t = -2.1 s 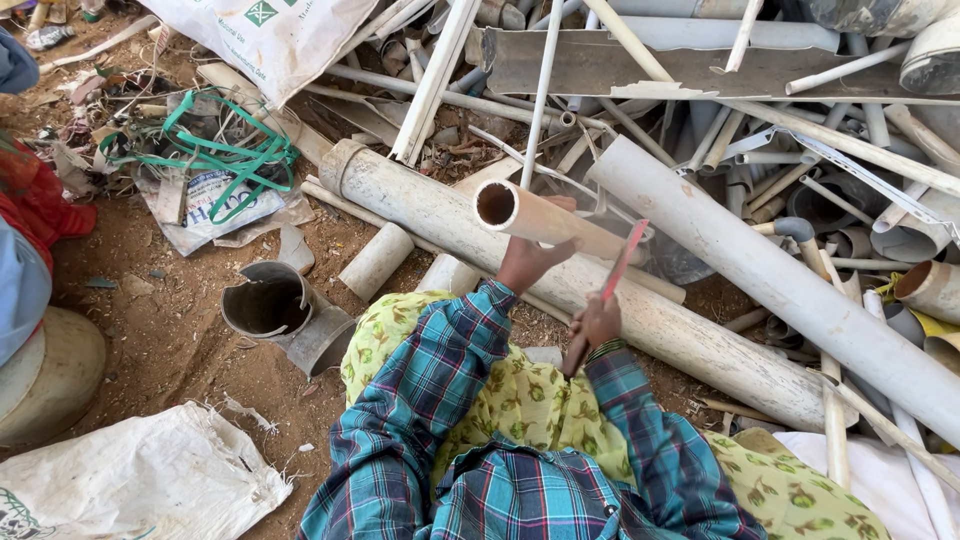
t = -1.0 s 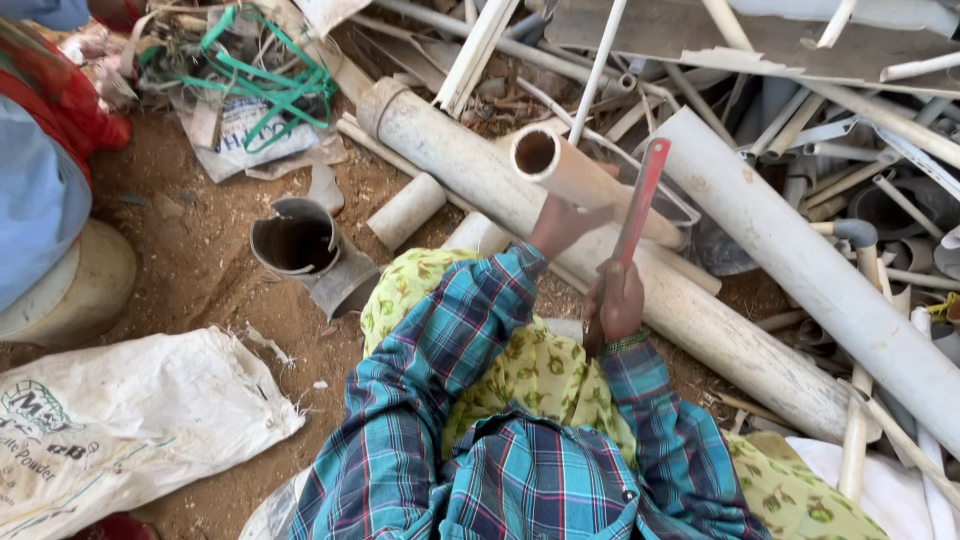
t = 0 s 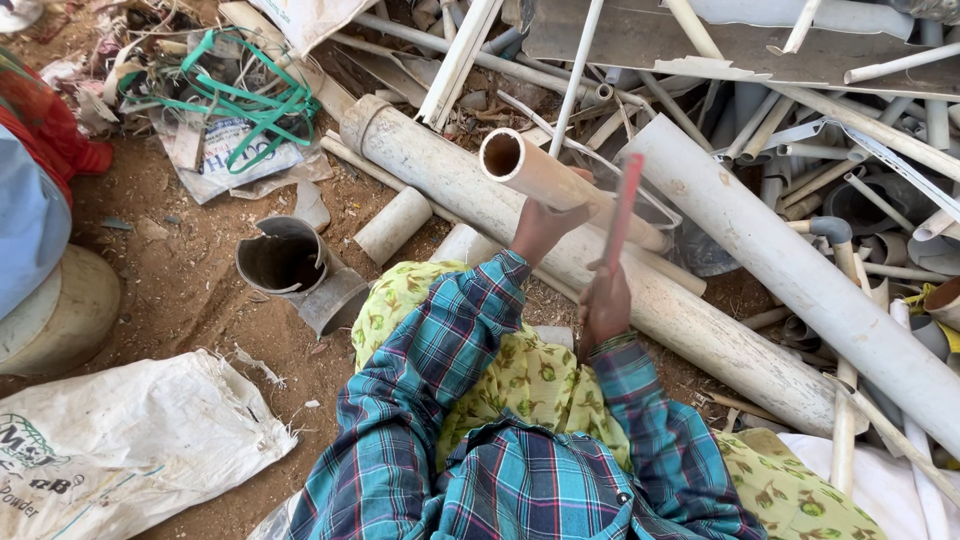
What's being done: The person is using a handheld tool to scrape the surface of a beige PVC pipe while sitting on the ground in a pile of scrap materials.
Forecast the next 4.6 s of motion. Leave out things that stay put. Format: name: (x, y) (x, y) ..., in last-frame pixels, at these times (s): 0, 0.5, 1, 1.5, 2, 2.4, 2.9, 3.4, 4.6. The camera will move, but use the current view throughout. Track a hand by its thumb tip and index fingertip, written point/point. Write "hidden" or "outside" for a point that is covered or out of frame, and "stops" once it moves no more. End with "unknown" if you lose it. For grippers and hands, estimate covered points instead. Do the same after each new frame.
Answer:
right hand: (603, 274)/(591, 276) (610, 268)/(600, 287) (621, 271)/(637, 252) (620, 275)/(630, 264) (623, 270)/(632, 264) (609, 271)/(627, 249) (607, 272)/(625, 253) (611, 275)/(626, 253) (596, 281)/(619, 241)

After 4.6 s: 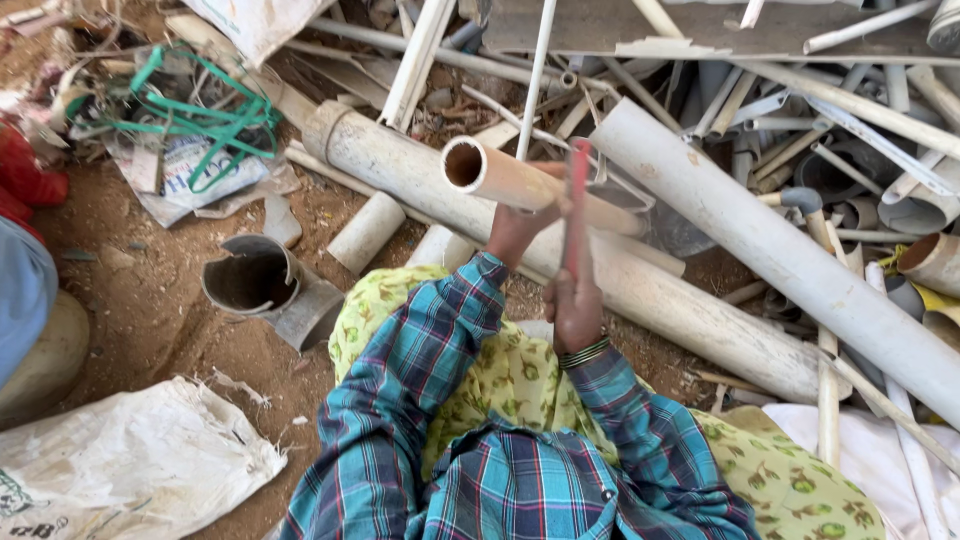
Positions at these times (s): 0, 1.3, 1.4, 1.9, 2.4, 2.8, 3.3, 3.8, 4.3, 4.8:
short beige PVC pipe: (538, 189) (557, 196) (531, 186) (546, 180) (545, 188) (543, 182) (539, 181) (541, 185) (551, 189) (545, 183)
red-bladed scraping knife: (571, 240) (600, 241) (566, 235) (593, 231) (601, 245) (579, 229) (591, 232) (600, 229) (618, 244) (612, 252)
left hand: (572, 206)/(563, 174) (578, 206)/(564, 164) (553, 175)/(529, 151) (570, 191)/(559, 163) (565, 199)/(555, 162) (568, 201)/(556, 163) (560, 195)/(552, 160) (560, 196)/(552, 165) (565, 199)/(558, 168) (564, 192)/(549, 159)
right hand: (571, 270)/(591, 228) (584, 256)/(608, 222) (574, 256)/(594, 221) (590, 256)/(601, 232) (589, 252)/(614, 231) (575, 257)/(593, 235) (590, 250)/(606, 231) (600, 249)/(612, 225) (608, 252)/(617, 235) (599, 254)/(615, 238)

